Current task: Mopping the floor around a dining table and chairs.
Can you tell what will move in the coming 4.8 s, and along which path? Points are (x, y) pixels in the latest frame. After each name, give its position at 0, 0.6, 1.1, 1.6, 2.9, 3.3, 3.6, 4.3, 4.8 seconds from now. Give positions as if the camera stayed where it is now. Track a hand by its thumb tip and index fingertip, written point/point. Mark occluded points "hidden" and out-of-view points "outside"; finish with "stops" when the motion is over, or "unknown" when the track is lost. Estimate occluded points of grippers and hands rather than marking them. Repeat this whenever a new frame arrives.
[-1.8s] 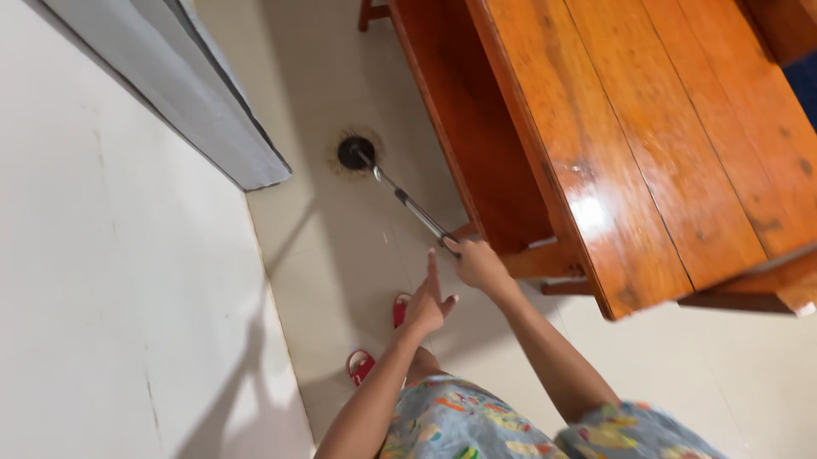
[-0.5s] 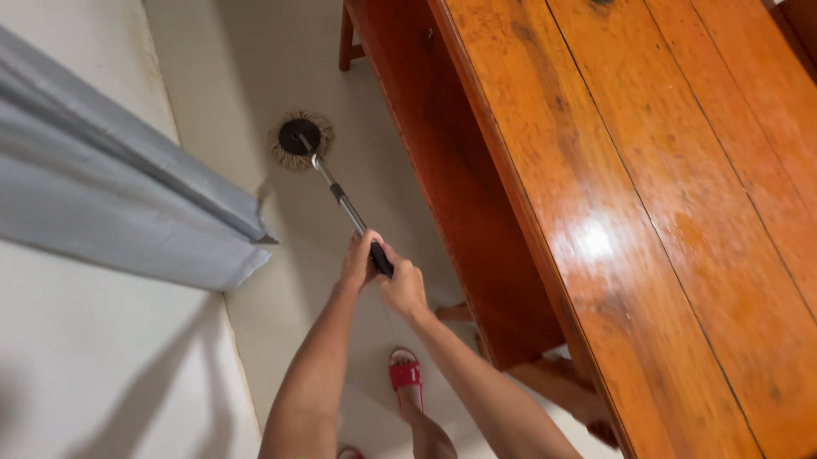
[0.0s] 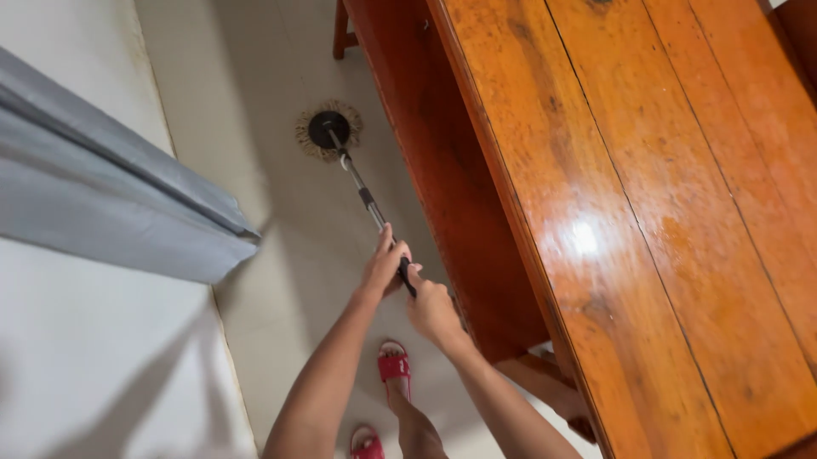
round string mop with metal handle: (365, 196) (437, 409) (404, 331) (361, 194) (447, 380) (403, 249) (406, 263) outside (323, 447)
left hand: (418, 266)/(405, 257) outside (460, 415)/(431, 367) (389, 431)/(351, 386) (494, 458)/(460, 405) outside/(374, 449) outside/(391, 447) outside outside
right hand: (413, 297)/(413, 264) outside (463, 427)/(463, 395) (400, 256)/(403, 233) outside/(506, 441) (432, 317)/(438, 282) (448, 325)/(438, 304) outside outside

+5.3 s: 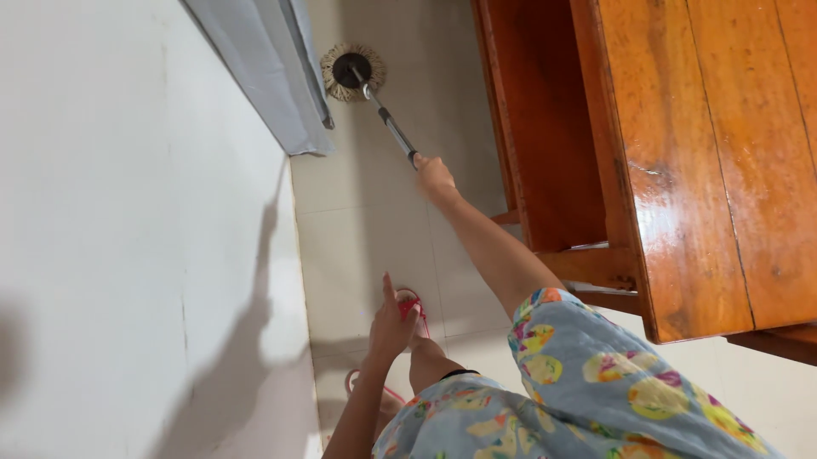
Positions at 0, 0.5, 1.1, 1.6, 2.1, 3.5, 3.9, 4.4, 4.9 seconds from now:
round string mop with metal handle: (384, 115) (404, 230) (395, 348) (338, 187) (322, 148) (315, 292) (328, 332) outside outside
left hand: (414, 310)/(382, 273) (439, 353)/(411, 305) (445, 392)/(432, 341) (388, 339)/(354, 304) (375, 344)/(337, 311) (359, 413)/(329, 371) (367, 423)/(355, 389) outside outside
right hand: (422, 169)/(418, 161) (459, 309)/(442, 277) (456, 439)/(447, 403) (386, 250)/(377, 226) (364, 209)/(354, 184) (362, 365)/(354, 330) (367, 424)/(362, 377) outside outside

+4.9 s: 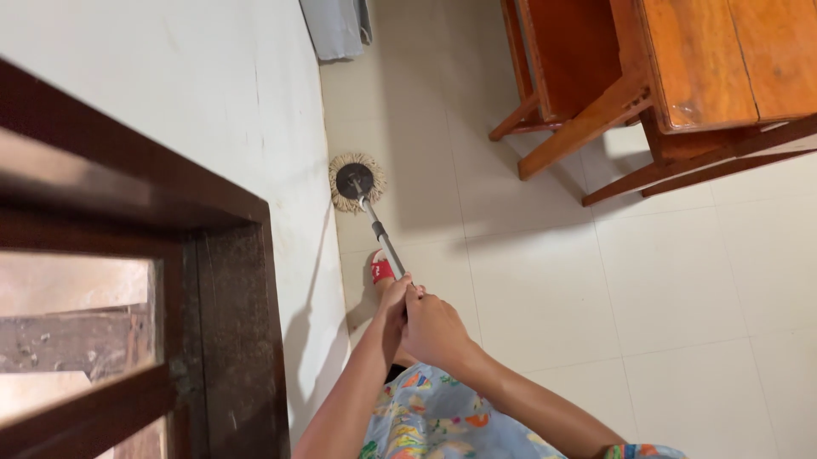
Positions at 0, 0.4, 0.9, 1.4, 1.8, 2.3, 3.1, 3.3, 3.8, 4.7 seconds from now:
round string mop with metal handle: (379, 229) (362, 139) (356, 74) (392, 152) (411, 247) (415, 161) (431, 70) (448, 129) (503, 248) (461, 25)
left hand: (410, 272)/(416, 287) (395, 189)/(403, 201) (385, 136)/(386, 144) (412, 218)/(410, 221) (407, 358)/(393, 342) (402, 234)/(389, 223) (434, 131)/(424, 120) (448, 200)/(438, 185) (503, 347)/(484, 326) (462, 75)/(453, 73)
right hand: (407, 321)/(415, 293) (385, 203)/(388, 191) (376, 130)/(390, 120) (458, 205)/(449, 197) (510, 225)/(496, 216) (515, 200)/(501, 195) (579, 184)/(566, 181) (596, 189)/(579, 184) (609, 213)/(587, 206) (641, 157)/(624, 156)

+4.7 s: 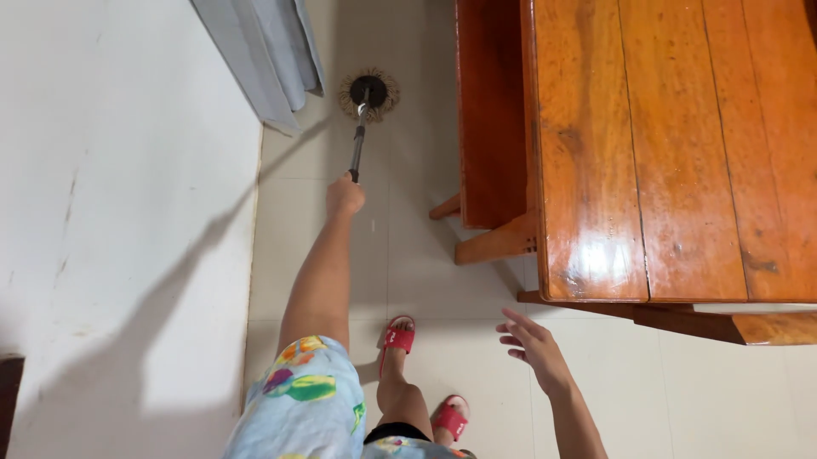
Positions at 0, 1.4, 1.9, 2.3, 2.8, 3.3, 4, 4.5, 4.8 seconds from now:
round string mop with metal handle: (360, 133) (412, 313) (421, 180) (424, 241) (440, 427) (439, 359) (430, 389) (445, 446) (440, 413)
left hand: (355, 185)/(350, 178) (393, 409)/(384, 380) (417, 238)/(406, 223) (417, 314)/(404, 292) outside (433, 447)/(420, 418) outside outside outside
right hand: (512, 323)/(504, 311) (568, 375)/(553, 356) (587, 350)/(573, 335) (606, 378)/(589, 358) outside/(605, 440) outside/(607, 438) outside outside outside

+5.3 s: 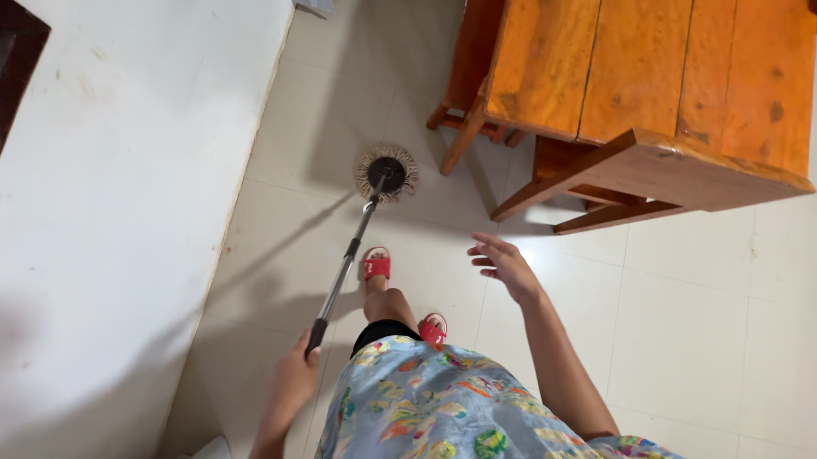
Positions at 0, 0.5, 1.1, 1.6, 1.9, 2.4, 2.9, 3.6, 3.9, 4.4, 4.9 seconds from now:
round string mop with metal handle: (352, 247) (373, 109) (387, 45) (399, 144) (403, 243) (391, 294) (391, 270) (382, 287) (381, 234) (352, 322) (327, 228)
left hand: (315, 350)/(306, 328) (376, 181)/(368, 177) (382, 97)/(391, 108) (401, 219)/(410, 207) (417, 334)/(436, 303) (410, 376)/(420, 333) (390, 374)/(407, 329) (395, 368)/(404, 325) (370, 359)/(371, 314) (392, 387)/(401, 340) (351, 335)/(348, 291)
right hand: (483, 246)/(474, 236) (371, 169)/(375, 169) (390, 115)/(398, 113) (421, 225)/(431, 214) (429, 341)/(438, 319) (405, 391)/(414, 365) (405, 360)/(417, 336) (398, 375)/(409, 348) (394, 317)/(400, 288) (389, 438)/(394, 394) (349, 309)/(357, 282)

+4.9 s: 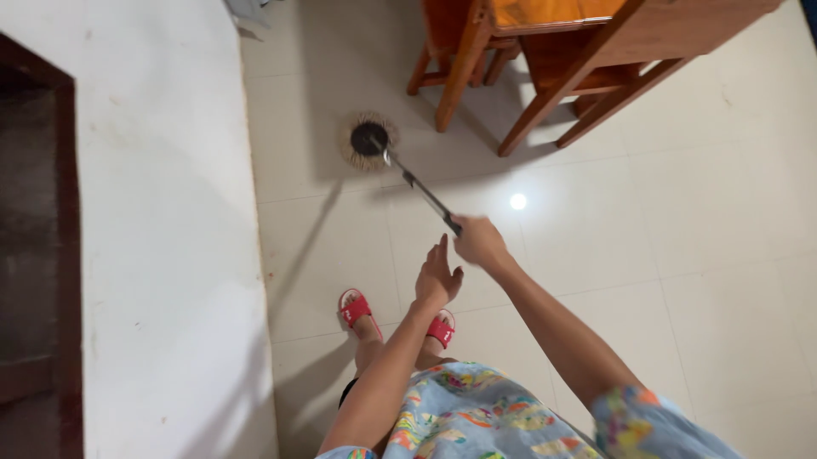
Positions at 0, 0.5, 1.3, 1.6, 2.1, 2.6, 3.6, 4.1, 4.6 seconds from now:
round string mop with metal handle: (408, 177) (373, 169) (345, 203) (299, 137) (299, 203) (282, 216) (264, 209) (250, 250) (199, 139)
left hand: (459, 270)/(440, 234) (409, 277)/(392, 237) (401, 284)/(378, 238) (330, 285)/(308, 244) (354, 295)/(342, 244) (341, 283)/(330, 247) (318, 293)/(297, 249) (327, 292)/(310, 261) (246, 274)/(222, 241)
right hand: (459, 240)/(453, 216) (420, 240)/(409, 214) (398, 269)/(393, 244) (340, 197)/(336, 176) (352, 291)/(348, 250) (338, 284)/(332, 258) (327, 286)/(313, 255) (301, 332)/(298, 300) (243, 196)/(236, 178)

